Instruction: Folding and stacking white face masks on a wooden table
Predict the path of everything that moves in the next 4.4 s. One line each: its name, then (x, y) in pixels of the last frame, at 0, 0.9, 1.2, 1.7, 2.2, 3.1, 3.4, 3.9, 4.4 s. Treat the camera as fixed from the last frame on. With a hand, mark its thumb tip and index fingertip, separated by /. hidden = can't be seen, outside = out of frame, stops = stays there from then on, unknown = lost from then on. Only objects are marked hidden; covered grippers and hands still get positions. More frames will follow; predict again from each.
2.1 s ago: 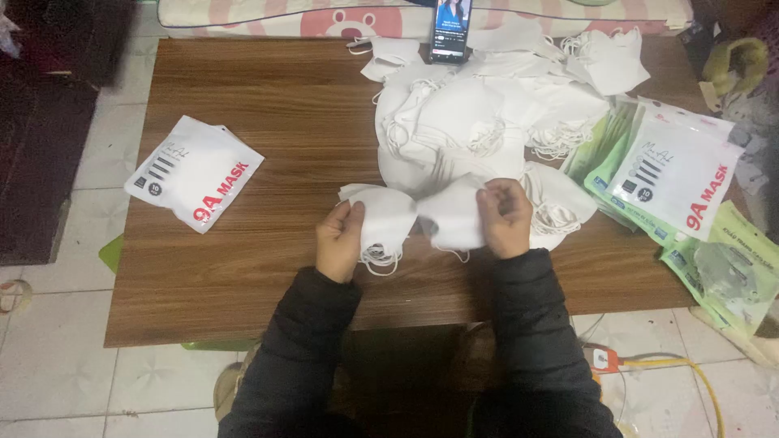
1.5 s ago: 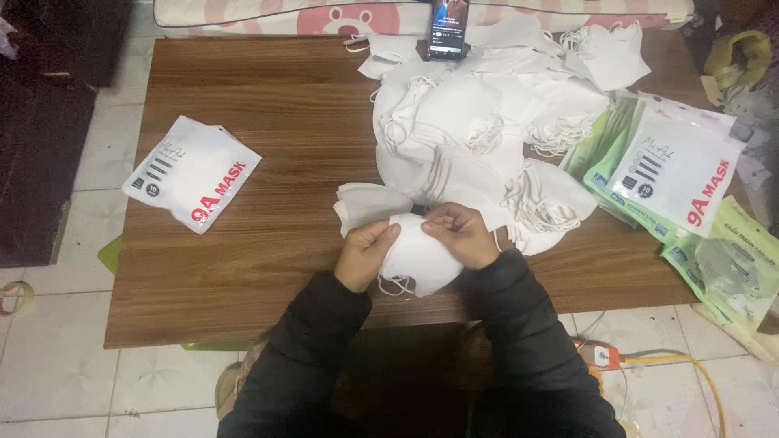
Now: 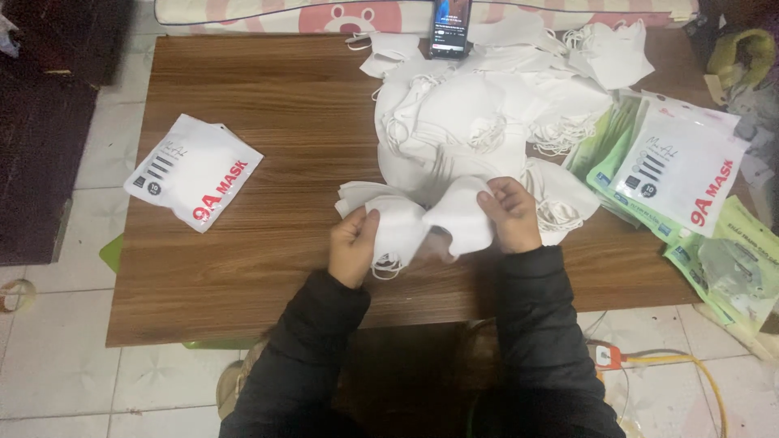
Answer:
stack of folded white masks: (392, 234) (412, 250) (413, 243) (425, 267) (405, 243) (398, 260) (401, 260) (420, 257) (421, 252)
white face mask: (460, 217) (422, 246) hidden hidden hidden hidden hidden hidden hidden
white face mask: hidden hidden hidden (466, 176) (460, 190) (450, 249) (422, 259) (428, 253) (425, 249)
left hand: (375, 210)/(383, 204) (401, 227)/(408, 218) (392, 221)/(400, 215) (413, 241)/(418, 237) (386, 219)/(388, 216) (381, 234)/(385, 230) (386, 234)/(391, 229) (402, 228)/(406, 220) (403, 228)/(408, 219)
right hand: (481, 191)/(486, 187) (424, 225)/(427, 218) (462, 189)/(476, 169) (468, 192)/(477, 171) (470, 194)/(479, 181) (445, 228)/(447, 218) (409, 243)/(414, 239) (416, 238)/(420, 236) (416, 237)/(422, 231)

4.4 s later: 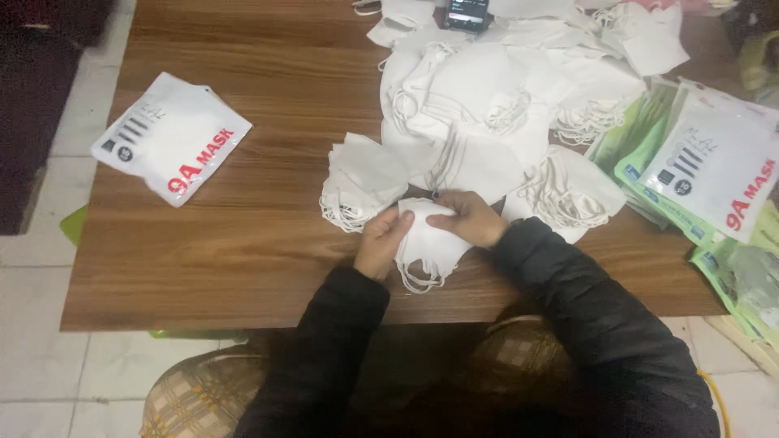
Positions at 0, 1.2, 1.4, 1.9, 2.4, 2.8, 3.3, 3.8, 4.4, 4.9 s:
white face mask: hidden (477, 203) (459, 230) (446, 237) hidden hidden hidden hidden hidden hidden
white face mask: hidden hidden hidden hidden hidden (471, 162) (470, 172) (451, 230) (445, 229) (443, 231)
right hand: (424, 223)/(430, 218) (485, 188)/(487, 175) (462, 206)/(465, 199) (442, 215)/(445, 210) (472, 181)/(474, 173) (483, 176)/(495, 152) (492, 164)/(495, 153) (451, 207)/(451, 196) (452, 208)/(455, 200) (453, 210)/(453, 203)

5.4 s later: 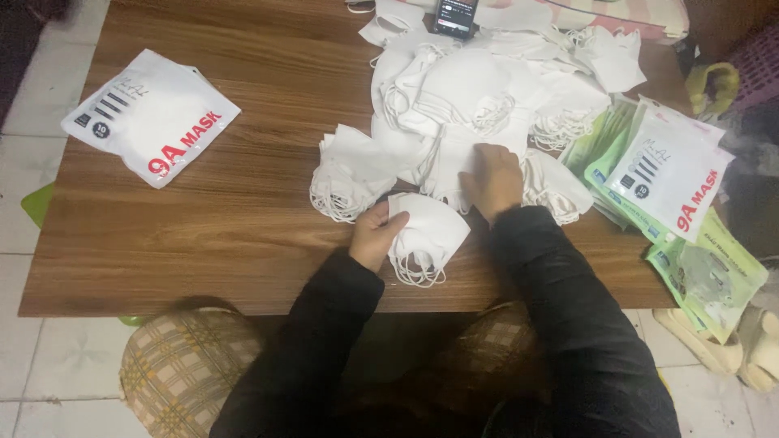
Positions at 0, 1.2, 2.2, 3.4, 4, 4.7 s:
white face mask: (460, 168) (450, 226) (431, 232) hidden hidden hidden
white face mask: hidden hidden hidden (449, 220) (434, 229) hidden
right hand: (465, 176)/(477, 147) (451, 202)/(448, 199) (433, 217)/(432, 216) (454, 198)/(459, 195) (432, 210)/(438, 205) (462, 172)/(484, 141)

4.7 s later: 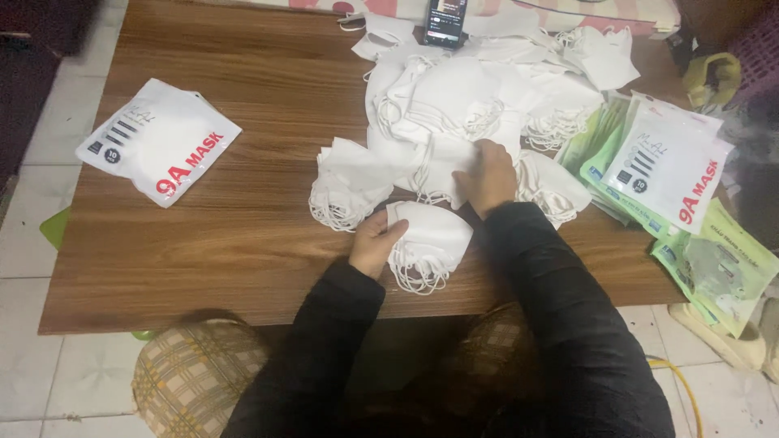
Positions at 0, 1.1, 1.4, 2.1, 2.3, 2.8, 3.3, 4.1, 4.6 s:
white face mask: (448, 167) (452, 228) (438, 233) (433, 235) (429, 234) hidden hidden hidden hidden
white face mask: hidden hidden hidden hidden hidden (446, 163) (443, 170) (452, 166) (429, 223)
right hand: (459, 176)/(478, 144) (456, 203)/(454, 200) (441, 215)/(442, 211) (434, 218)/(435, 211) (426, 225)/(425, 203) (453, 191)/(453, 173) (465, 182)/(477, 147) (477, 160)/(486, 146) (447, 210)/(449, 203)

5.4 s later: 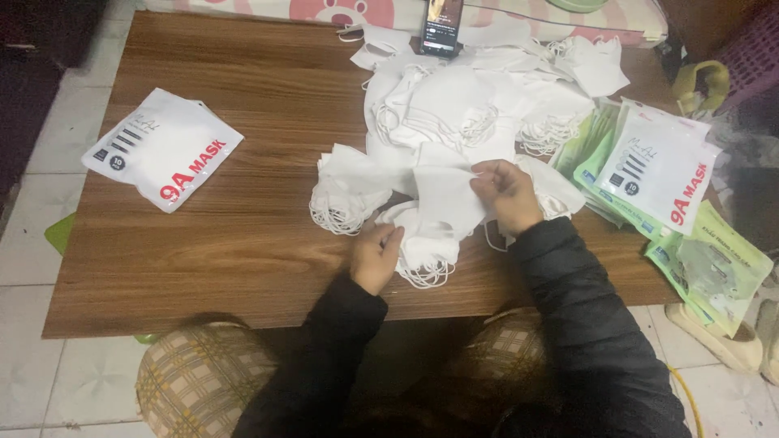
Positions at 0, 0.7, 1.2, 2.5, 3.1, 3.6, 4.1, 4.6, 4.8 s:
white face mask: (448, 198) (421, 226) (418, 222) (410, 226) (368, 213) (373, 225) (381, 231) (363, 229) (355, 207)
white face mask: hidden hidden hidden hidden hidden hidden (432, 177) (432, 149) (418, 196)
left hand: (403, 229)/(397, 231) (386, 217)/(387, 213) (383, 217)/(389, 207) (381, 220)/(382, 197) (336, 215)/(330, 197) (338, 219)/(333, 201) (348, 223)/(345, 206) (339, 212)/(336, 200) (334, 188)/(341, 180)
right hand: (470, 184)/(473, 173) (437, 202)/(435, 194) (440, 200)/(437, 194) (428, 208)/(424, 202) (400, 234)/(402, 198) (401, 237)/(410, 211) (437, 185)/(453, 159) (456, 147)/(462, 139) (436, 168)/(435, 157)

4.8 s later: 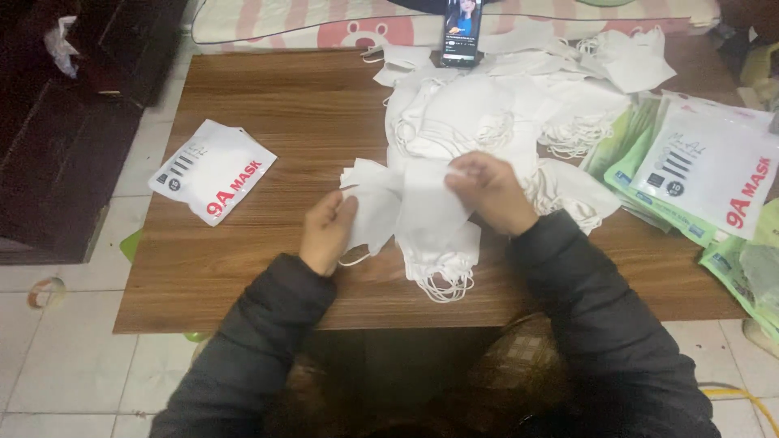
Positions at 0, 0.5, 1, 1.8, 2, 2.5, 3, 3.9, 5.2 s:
stack of folded white masks: (443, 258) (443, 258) (443, 258) (424, 254) (426, 225) (416, 189) stops
white face mask: (372, 215) (388, 219) (392, 223) (379, 206) (379, 210) (391, 211) (386, 214) (389, 235) (398, 221)
white face mask: (431, 203) (409, 216) (405, 220) hidden hidden hidden hidden hidden hidden
white face mask: hidden hidden hidden hidden hidden hidden (455, 186) (410, 230) (402, 217)
left hand: (352, 198)/(360, 191) (381, 194)/(392, 187) (379, 193)/(386, 180) (358, 176)/(365, 165) (363, 179)/(373, 171) (375, 184)/(382, 176) (371, 191)/(378, 184) (387, 198)/(394, 195) (378, 202)/(387, 185)
right hand: (447, 175)/(447, 165) (418, 197)/(417, 189) (413, 199)/(415, 191) (432, 252)/(442, 226) (438, 216)/(446, 195) (467, 189)/(473, 167) (467, 165)/(471, 159) (415, 205)/(418, 202) (472, 196)/(485, 165)

